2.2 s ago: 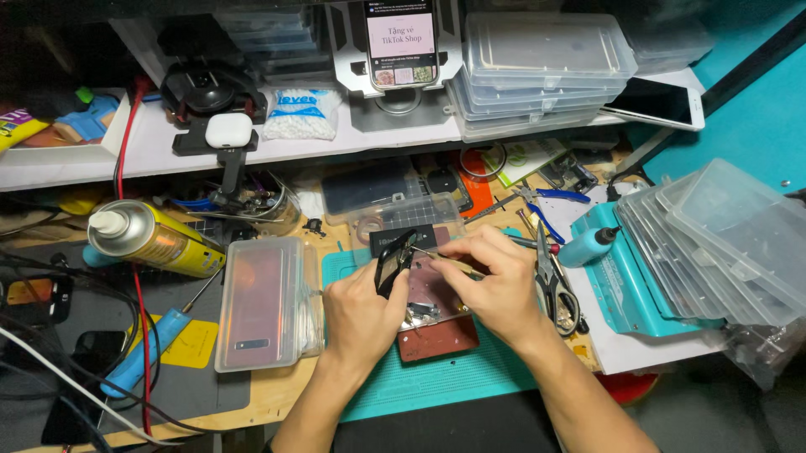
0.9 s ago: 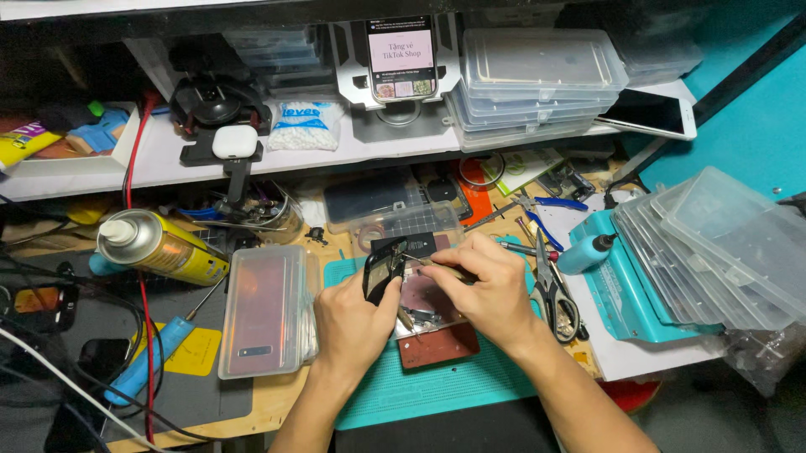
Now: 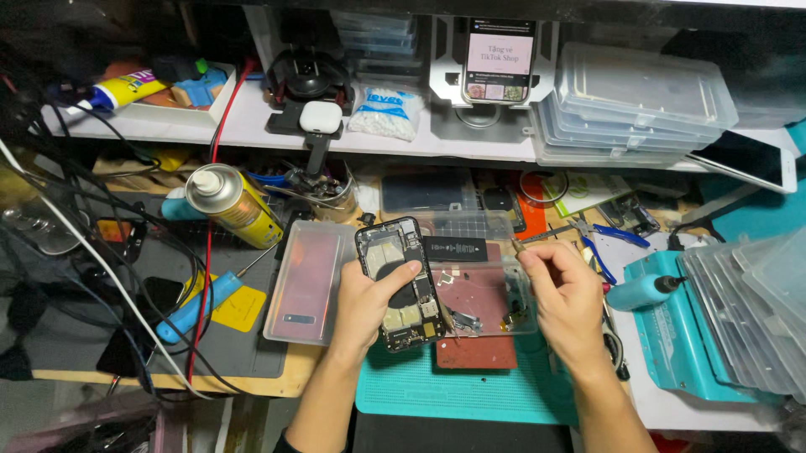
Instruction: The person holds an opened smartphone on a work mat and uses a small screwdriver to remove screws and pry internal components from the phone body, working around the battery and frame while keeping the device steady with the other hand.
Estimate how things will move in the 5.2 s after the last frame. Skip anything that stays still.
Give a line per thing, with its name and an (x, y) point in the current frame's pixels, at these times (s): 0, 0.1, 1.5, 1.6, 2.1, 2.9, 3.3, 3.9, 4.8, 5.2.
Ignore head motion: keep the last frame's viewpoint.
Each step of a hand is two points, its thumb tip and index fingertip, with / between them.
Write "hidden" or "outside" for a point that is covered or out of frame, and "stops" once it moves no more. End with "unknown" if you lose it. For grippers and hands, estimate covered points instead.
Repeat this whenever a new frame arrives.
opened smartphone body: (399, 284) (343, 288) (210, 330) (210, 330) (151, 315) (58, 267) (123, 247) (161, 240) outside outside
brass precision screwdriver: (520, 253) (460, 257) (262, 277) (262, 277) (267, 280) (386, 313) stops
brass precision screwdriver: hidden hidden hidden hidden hidden hidden (271, 262) (312, 260) (14, 373) outside
left hand: (416, 267)/(417, 250) (354, 269)/(358, 255) (216, 317)/(223, 303) (216, 317)/(224, 301) (151, 297)/(165, 278) (43, 283)/(59, 263) (113, 264)/(128, 249) (155, 255)/(162, 245) outside outside
right hand: (525, 258)/(524, 259) (457, 259)/(454, 263) (239, 287)/(241, 288) (237, 287)/(241, 287) (255, 282)/(248, 282) (239, 267)/(255, 270) (259, 271)/(267, 260) (300, 267)/(307, 256) outside/(28, 381) outside

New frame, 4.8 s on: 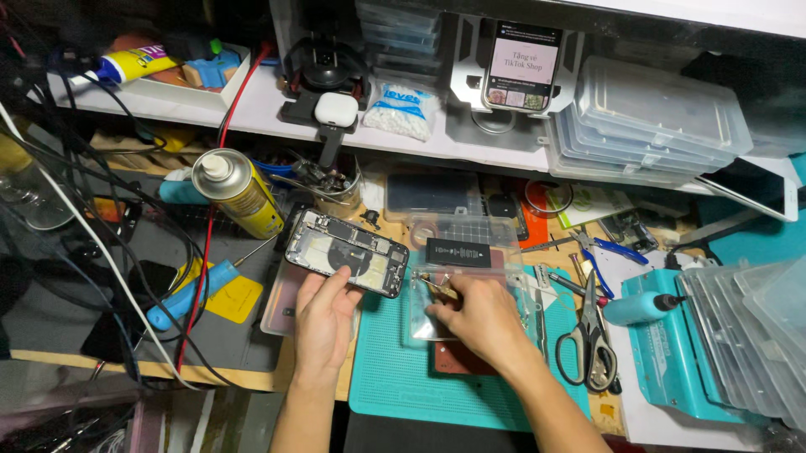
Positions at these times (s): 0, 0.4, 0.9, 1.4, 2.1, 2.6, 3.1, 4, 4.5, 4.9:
opened smartphone body: (346, 253) (292, 262) (313, 275) (322, 285) (341, 287) (348, 296) (359, 305) (345, 308) stops
brass precision screwdriver: (440, 288) (440, 274) (518, 302) (533, 298) (438, 288) (458, 293) (488, 303) (507, 303) (511, 312) (474, 309)
left hand: (341, 270)/(346, 255) (283, 278)/(292, 263) (304, 292)/(313, 275) (325, 294)/(320, 268) (350, 295)/(345, 279) (353, 305)/(346, 281) (362, 312)/(351, 279) (350, 315)/(343, 288) stops
right hand: (431, 309)/(451, 299) (431, 277)/(437, 273) (504, 306)/(516, 300) (522, 301)/(527, 289) (439, 296)/(441, 288) (452, 302)/(457, 294) (477, 308)/(473, 317) (478, 323)/(487, 307) (485, 335)/(490, 313) (455, 323)/(459, 310)

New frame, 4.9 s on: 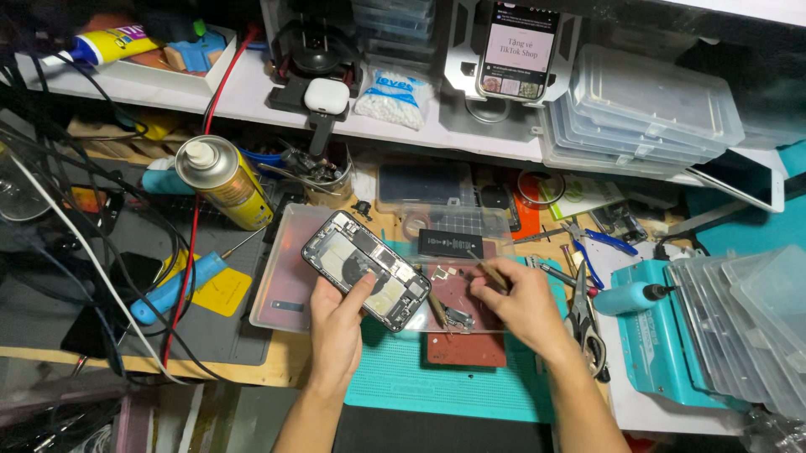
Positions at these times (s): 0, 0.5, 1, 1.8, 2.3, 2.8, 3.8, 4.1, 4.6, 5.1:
opened smartphone body: (365, 271) (358, 263) (384, 268) (374, 267) (388, 264) (385, 264) (383, 257) (388, 261) (405, 248) (438, 241)
brass precision screwdriver: (437, 310) (437, 310) (437, 310) (461, 287) (462, 273) (467, 272) (478, 265) (482, 259) (576, 263) (537, 272)
brass precision screwdriver: (492, 273) (560, 268) (551, 316) hidden hidden hidden hidden hidden hidden hidden
left hand: (370, 277)/(363, 254) (369, 276)/(353, 248) (397, 281)/(372, 241) (395, 281)/(359, 245) (404, 275)/(376, 241) (401, 277)/(374, 245) (399, 271)/(372, 238) (405, 272)/(377, 241) (431, 267)/(398, 228) (453, 262)/(408, 218)
right hand: (474, 287)/(477, 275) (544, 271)/(542, 269) (545, 317)/(555, 307) (464, 300)/(481, 296) (473, 281)/(477, 283) (478, 282)/(472, 281) (491, 274)/(475, 273) (491, 267)/(475, 267) (581, 260)/(576, 255) (530, 275)/(528, 267)

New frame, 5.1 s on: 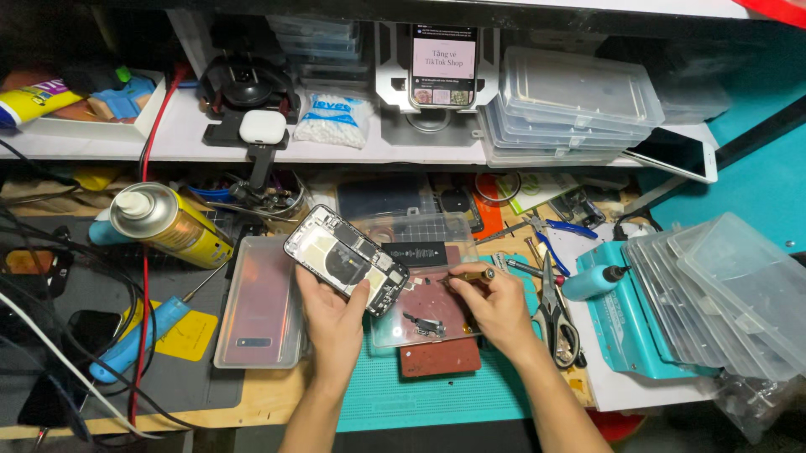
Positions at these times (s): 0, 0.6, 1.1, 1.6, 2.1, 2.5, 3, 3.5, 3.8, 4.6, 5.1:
opened smartphone body: (346, 260) (420, 266) (434, 260) (434, 259) (433, 259) (433, 261) (427, 265) stops
brass precision screwdriver: (470, 276) (522, 271) (516, 276) (514, 279) (518, 281) (518, 281) (518, 279) (547, 280) (540, 284) (530, 285) (529, 289)
left hand: (365, 281)/(311, 241) (451, 304)/(444, 285) (470, 300)/(462, 287) (467, 300)/(461, 290) (466, 299)/(458, 292) (465, 300)/(457, 293) (454, 297)/(442, 276) (437, 288)/(366, 248) (435, 289)/(361, 249) (440, 289)/(382, 249) (442, 288)/(418, 257)
right hand: (456, 282)/(454, 273) (511, 274)/(505, 266) (510, 277)/(505, 272) (506, 281)/(501, 276) (503, 285)/(499, 278) (503, 285)/(499, 278) (504, 283)/(502, 275) (532, 285)/(536, 271) (526, 291)/(531, 278) (515, 290)/(519, 278) (511, 292)/(519, 280)

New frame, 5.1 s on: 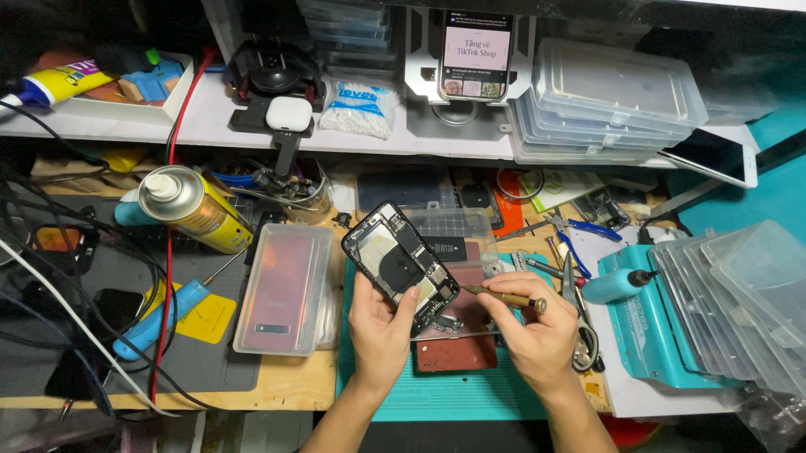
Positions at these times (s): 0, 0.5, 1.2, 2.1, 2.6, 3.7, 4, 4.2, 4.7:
opened smartphone body: (401, 268) (402, 279) (420, 295) (415, 290) (420, 279) (427, 276) (416, 279) (423, 277) (451, 271)
brass precision screwdriver: (504, 297) (502, 291) (521, 292) (515, 287) (516, 273) (522, 285) (499, 295) (495, 295) (517, 306)
left hand: (413, 289)/(391, 255) (421, 299)/(413, 282) (440, 309)/(439, 298) (439, 303)/(432, 288) (441, 290)/(434, 274) (444, 284)/(455, 278) (464, 293)/(449, 266) (466, 292)/(454, 267) (479, 289)/(474, 281)
right hand: (485, 298)/(494, 286) (495, 295)/(503, 284) (506, 292)/(514, 278) (504, 294)/(513, 274) (503, 268)/(510, 259) (522, 292)/(522, 282) (504, 307)/(508, 303) (498, 310)/(506, 307) (507, 304)/(512, 297)

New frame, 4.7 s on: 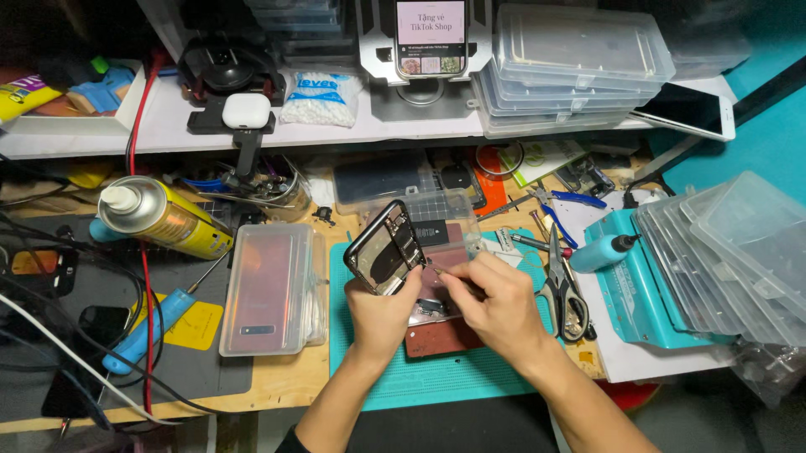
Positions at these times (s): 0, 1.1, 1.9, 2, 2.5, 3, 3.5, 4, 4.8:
opened smartphone body: (385, 249) (367, 243) (370, 249) (371, 250) (372, 254) (374, 252) (368, 250) (309, 257) (311, 255)
brass precision screwdriver: (458, 281) (470, 281) (478, 254) (471, 263) (454, 281) (451, 283) (448, 277) (459, 283) (497, 243)
small black and silver phone component: (429, 306) (429, 306) (429, 306) (429, 306) hidden hidden hidden (434, 303) (455, 253)
left hand: (418, 266)/(412, 258) (417, 263)/(409, 252) (420, 275)/(415, 252) (423, 275)/(417, 253) (438, 283)/(428, 271) (438, 282)/(428, 268) (431, 276)/(423, 265) (353, 268)/(352, 255) (355, 266)/(355, 254)
right hand: (447, 279)/(452, 271) (461, 280)/(462, 265) (487, 270)/(476, 253) (479, 277)/(469, 256) (460, 293)/(461, 282) (456, 288)/(449, 283) (461, 284)/(454, 280) (451, 305)/(454, 286) (478, 267)/(485, 261)

